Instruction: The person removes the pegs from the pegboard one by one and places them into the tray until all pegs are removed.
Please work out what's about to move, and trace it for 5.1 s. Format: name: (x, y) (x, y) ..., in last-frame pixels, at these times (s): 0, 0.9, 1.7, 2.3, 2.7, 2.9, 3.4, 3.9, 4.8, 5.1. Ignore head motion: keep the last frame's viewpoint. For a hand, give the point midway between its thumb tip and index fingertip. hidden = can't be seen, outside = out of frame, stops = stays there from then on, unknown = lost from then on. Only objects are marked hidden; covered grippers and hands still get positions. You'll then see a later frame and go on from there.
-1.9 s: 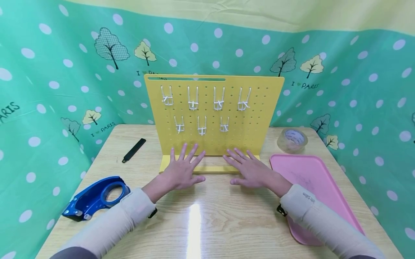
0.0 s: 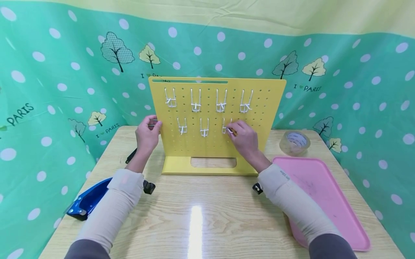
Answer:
white wire peg hook: (226, 127) (266, 149) (282, 167) stops
right hand: (226, 128) (266, 150) (282, 167) (284, 166) (282, 154) (270, 151) (233, 140) (208, 132) (201, 131) (201, 131)

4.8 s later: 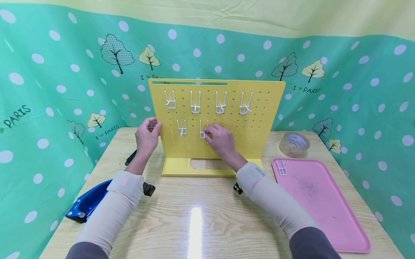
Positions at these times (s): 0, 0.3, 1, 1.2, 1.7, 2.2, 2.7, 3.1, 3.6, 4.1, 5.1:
white wire peg hook: (204, 132) (204, 132) (220, 135) (230, 139) (265, 144) (292, 150) (296, 164) (293, 168) stops
right hand: (201, 132) (201, 133) (218, 137) (229, 141) (264, 146) (292, 153) (297, 166) (293, 170) (295, 170) (293, 145) (196, 132)

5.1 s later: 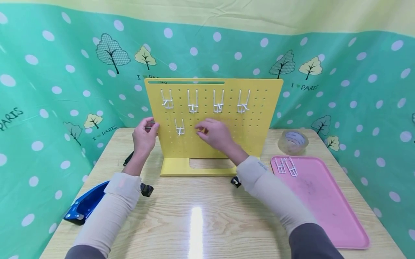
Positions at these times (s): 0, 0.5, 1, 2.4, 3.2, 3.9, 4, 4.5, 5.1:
white wire peg hook: (180, 129) (179, 129) (179, 129) (227, 135) (287, 146) (305, 166) stops
right hand: (194, 131) (177, 129) (175, 129) (225, 136) (288, 146) (304, 167) (303, 168) (302, 169) (309, 143)

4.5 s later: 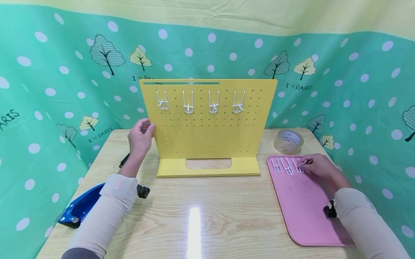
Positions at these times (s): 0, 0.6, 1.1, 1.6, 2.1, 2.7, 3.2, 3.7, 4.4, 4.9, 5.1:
white wire peg hook: (239, 106) (239, 106) (239, 106) (239, 106) (238, 105) (237, 105) (238, 105) (239, 104) (250, 112) (282, 130) (294, 137)
right hand: (298, 168) (304, 142) (279, 118) (249, 109) (237, 104) (236, 104) (237, 105) (238, 105) (250, 112) (282, 131) (295, 138)

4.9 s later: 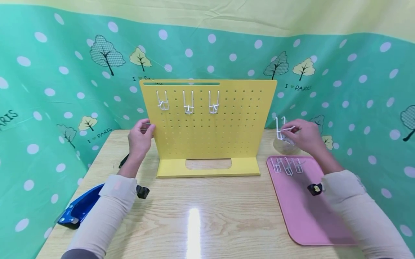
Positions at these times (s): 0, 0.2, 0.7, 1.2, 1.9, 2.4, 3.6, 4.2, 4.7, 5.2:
white wire peg hook: (281, 130) (294, 137) (310, 156) (311, 167) stops
right hand: (281, 131) (295, 138) (310, 158) (310, 170) (317, 161) (307, 138) (221, 106) (212, 105) (211, 104) (216, 107)

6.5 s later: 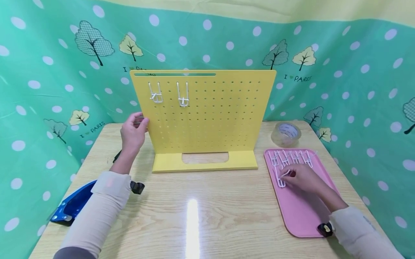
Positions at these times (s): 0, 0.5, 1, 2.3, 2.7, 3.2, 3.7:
right hand: (280, 179) (279, 182) (288, 168) (222, 109) (195, 103) (181, 100) (180, 98)

